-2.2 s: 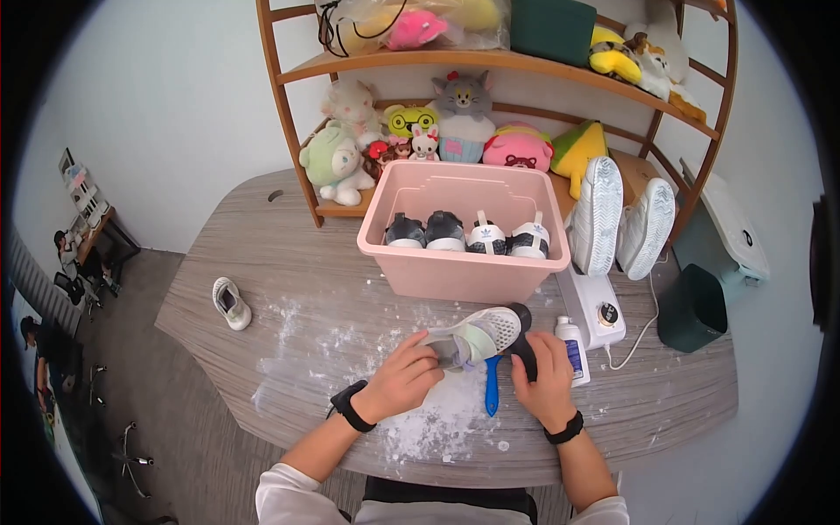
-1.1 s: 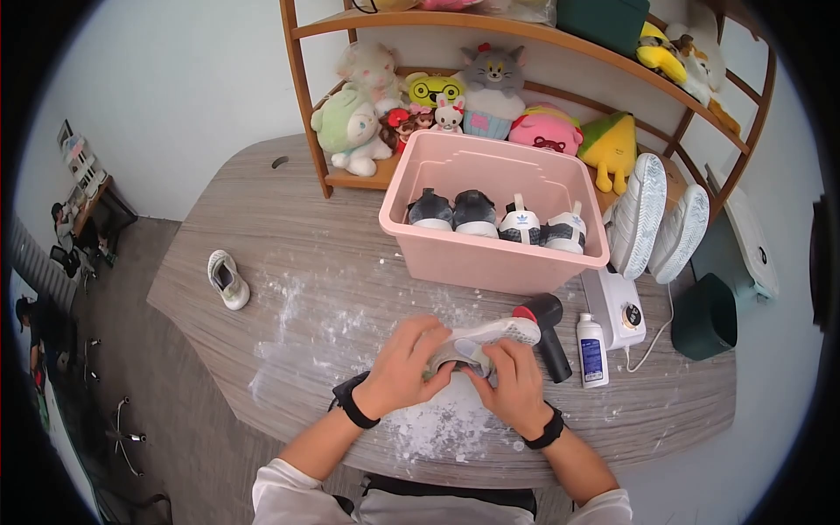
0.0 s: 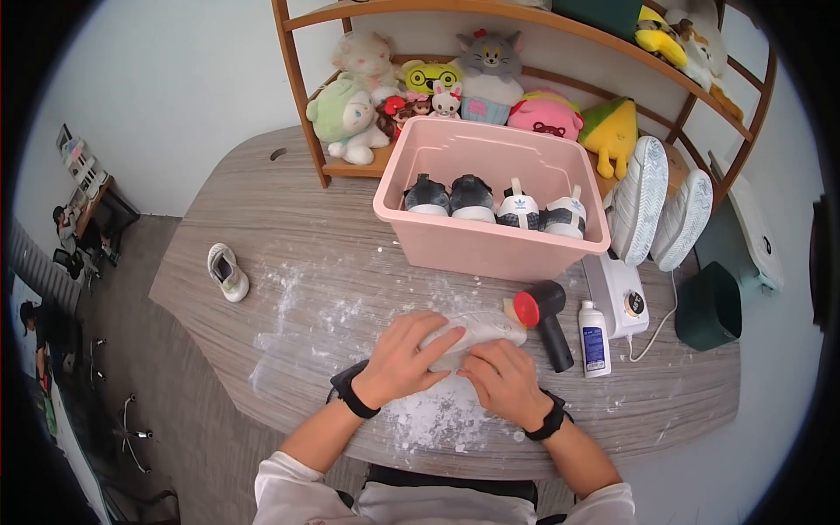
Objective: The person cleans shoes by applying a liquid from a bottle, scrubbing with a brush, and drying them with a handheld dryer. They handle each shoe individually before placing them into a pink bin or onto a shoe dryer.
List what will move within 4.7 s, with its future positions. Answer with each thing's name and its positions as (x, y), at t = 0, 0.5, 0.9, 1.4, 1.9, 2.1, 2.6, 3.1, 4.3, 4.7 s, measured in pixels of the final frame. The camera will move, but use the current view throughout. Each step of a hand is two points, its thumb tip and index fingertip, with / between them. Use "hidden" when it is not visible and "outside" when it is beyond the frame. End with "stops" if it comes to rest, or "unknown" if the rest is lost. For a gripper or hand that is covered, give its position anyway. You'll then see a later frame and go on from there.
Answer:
small white sneaker with green strap: (467, 336) (412, 279) (446, 308) (465, 330) (454, 322) (455, 328) (453, 321) (450, 316) (448, 306) (445, 307)
blue-handled paintbrush: (512, 315) (512, 315) (512, 315) (512, 315) (512, 315) (512, 315) (512, 315) (512, 315) (494, 346) (508, 349)
left hand: (444, 365)/(460, 331) (378, 303)/(371, 276) (401, 318)/(399, 299) (438, 350)/(425, 326) (422, 331)/(408, 318) (421, 332)/(410, 321) (428, 327)/(419, 301) (436, 341)/(422, 292) (435, 334)/(414, 290) (435, 334)/(414, 291)
right hand: (464, 373)/(467, 362) (472, 373)/(471, 367) (478, 361)/(473, 352) (465, 365)/(484, 354) (512, 329)/(518, 320) (515, 323)/(524, 315) (505, 330)/(508, 314) (501, 332)/(503, 311) (500, 366)/(490, 355) (504, 358)/(504, 348)

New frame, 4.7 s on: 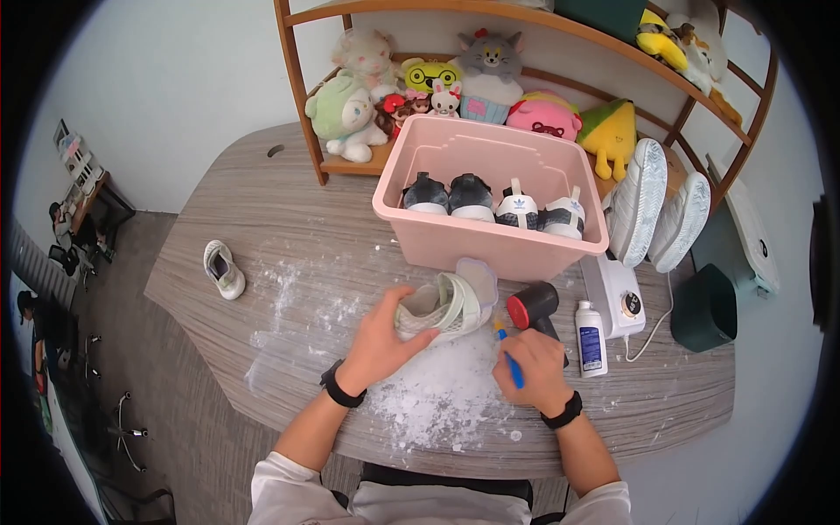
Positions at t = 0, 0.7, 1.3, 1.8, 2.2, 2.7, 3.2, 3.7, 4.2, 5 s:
small white sneaker with green strap: (444, 306) (446, 311) (447, 311) (447, 306) (446, 330) (448, 330) (459, 329) (463, 332) (454, 319) (452, 313)
blue-handled paintbrush: (507, 349) (491, 356) (488, 359) (517, 360) (515, 337) (527, 330) (495, 367) (484, 371) (524, 351) (523, 329)
left hand: (433, 333)/(412, 290) (427, 341)/(422, 299) (438, 344)/(431, 304) (437, 341)/(427, 296) (430, 339)/(424, 300) (428, 329)/(419, 306) (437, 370)/(437, 314) (432, 369)/(440, 313) (430, 352)/(438, 301) (425, 326)/(427, 300)
right hand: (502, 358)/(502, 347) (491, 373)/(487, 364) (487, 380)/(481, 370) (515, 364)/(513, 355) (522, 334)/(517, 331) (533, 326)/(529, 323) (503, 372)/(500, 365) (493, 374)/(491, 362) (524, 353)/(522, 345) (527, 334)/(525, 327)

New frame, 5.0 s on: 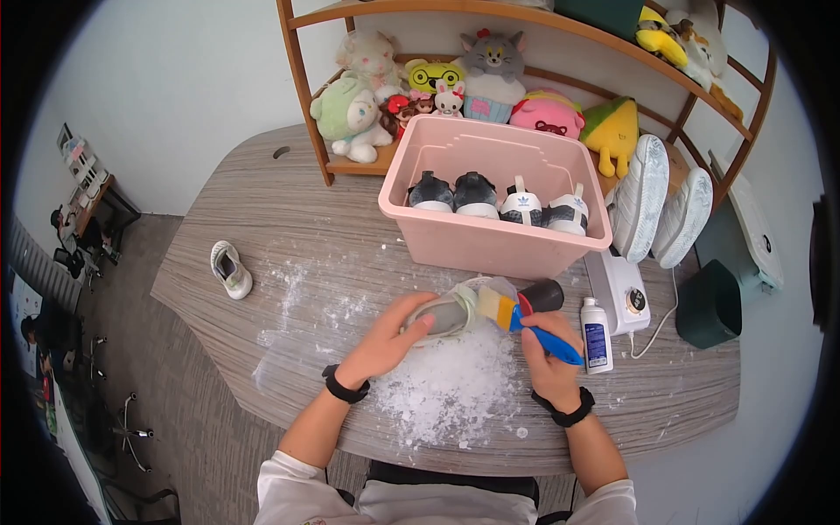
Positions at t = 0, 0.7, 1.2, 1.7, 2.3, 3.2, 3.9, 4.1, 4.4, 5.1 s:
blue-handled paintbrush: (528, 324) (527, 343) (522, 356) (517, 352) (535, 319) (527, 324) (521, 331) (524, 331) (537, 325) (532, 332)
right hand: (532, 329)/(530, 323) (533, 341)/(532, 335) (513, 369)/(512, 366) (514, 361)/(512, 355) (534, 324)/(535, 318) (536, 317)/(531, 316) (521, 325)/(517, 324) (523, 326)/(521, 325) (549, 319)/(545, 316) (533, 335)/(537, 327)

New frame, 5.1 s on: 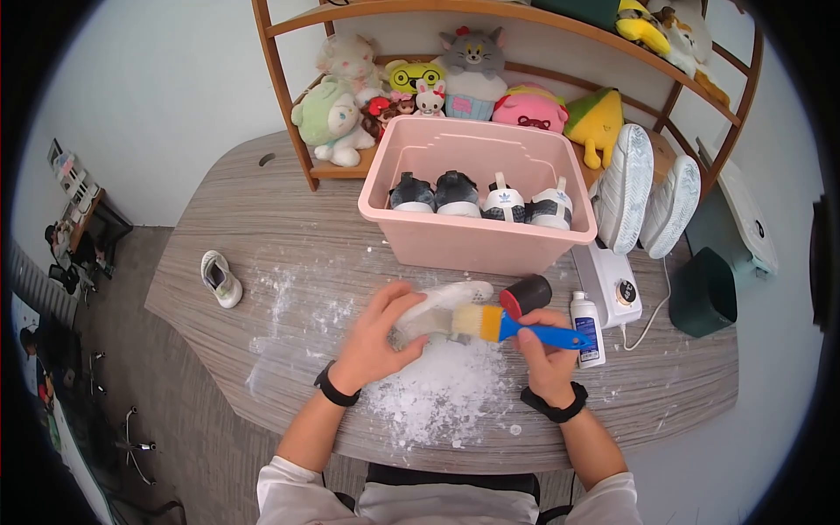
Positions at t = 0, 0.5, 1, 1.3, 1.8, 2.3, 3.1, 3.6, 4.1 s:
blue-handled paintbrush: (518, 329) (520, 324) (511, 332) (506, 326) (499, 335) (496, 341) (507, 331) (508, 324) (524, 309)
left hand: (417, 336)/(420, 295) (428, 344)/(430, 302) (427, 346)/(432, 299) (429, 348)/(435, 300) (434, 350)/(438, 301) (435, 353)/(434, 299) (431, 345)/(437, 305) stops
right hand: (519, 332)/(523, 324) (517, 329)/(523, 319) (508, 339)/(514, 328) (506, 333)/(511, 323) (499, 346)/(505, 338) (495, 347)/(502, 337) (510, 330)/(515, 322) (512, 328)/(516, 319) (524, 313)/(527, 307)

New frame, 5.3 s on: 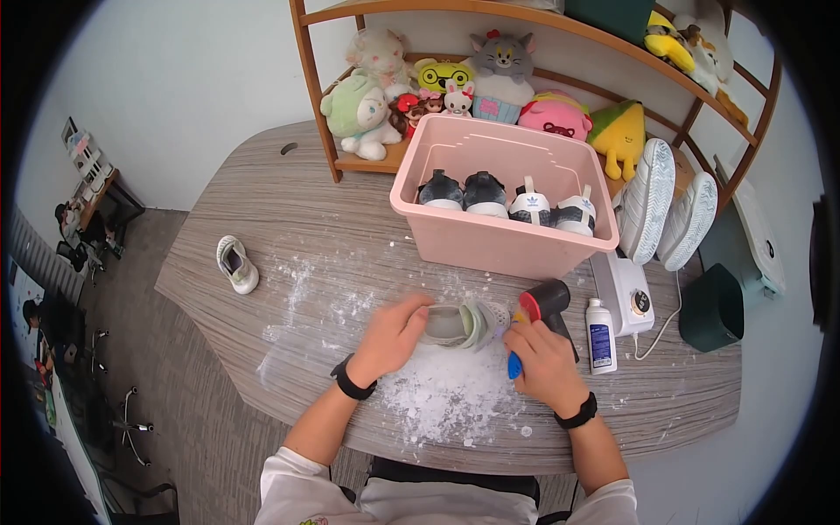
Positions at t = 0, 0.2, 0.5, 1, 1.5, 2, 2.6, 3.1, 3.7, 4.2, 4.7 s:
small white sneaker with green strap: (459, 324) (458, 323) (457, 324) (455, 325) (459, 328) (460, 326) (462, 330) (465, 333) (468, 334) (468, 343) (469, 345)
blue-handled paintbrush: (517, 344) (503, 356) (498, 357) (495, 360) (505, 370) stops
left hand: (423, 311)/(428, 303) (418, 308)/(426, 306) (424, 318)/(428, 305) (443, 323)/(435, 313) (443, 333)/(450, 321) (448, 339)/(459, 324) (463, 379)/(475, 371) (456, 353)/(460, 334) (437, 318)/(441, 297) (433, 327)/(428, 318) (433, 344)/(422, 326)
right hand: (516, 357)/(508, 340) (507, 369)/(499, 356) (500, 374)/(493, 364) (499, 375)/(491, 364) (488, 356)/(486, 328) (502, 339)/(516, 328) (491, 350)/(499, 337) (502, 346)/(502, 327) (491, 357)/(495, 341) (484, 369)/(490, 345) (510, 351)/(508, 341)

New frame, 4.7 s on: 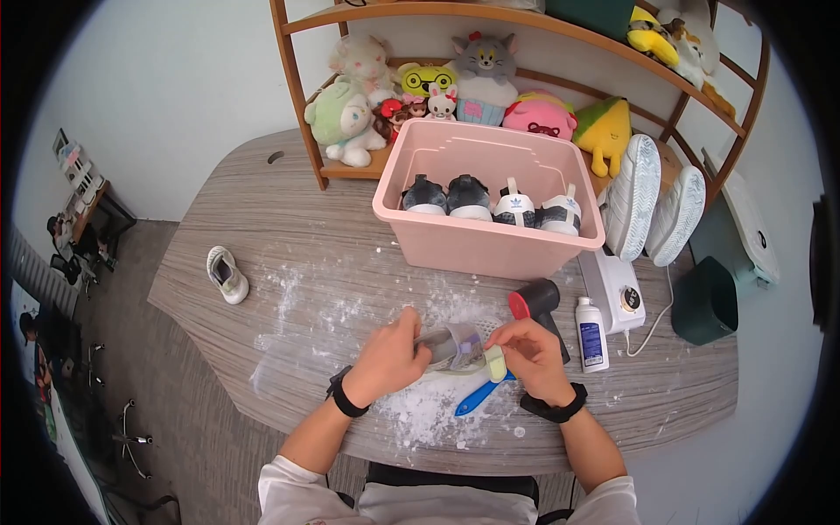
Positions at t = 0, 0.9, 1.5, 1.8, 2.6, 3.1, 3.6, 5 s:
small white sneaker with green strap: (457, 348) (466, 343) (467, 339) (461, 327) (448, 316) stops
white bottle with blue label: (592, 335) (592, 335) (592, 335) (592, 335) (596, 328) (589, 332) (577, 320) (524, 331)
left hand: (421, 348)/(410, 331) (442, 359)/(447, 322) (451, 368)/(464, 337) (428, 338)/(449, 317) (427, 328)/(417, 321) (437, 349)/(425, 339) (438, 350)/(424, 339) (441, 345)/(413, 347)
right hand: (498, 353)/(495, 343) (491, 346)/(493, 338) (475, 353)/(485, 349) (498, 337)/(505, 333) (536, 320)/(553, 313) (576, 316)/(591, 307) (573, 336)/(586, 306) (497, 348)/(508, 323)

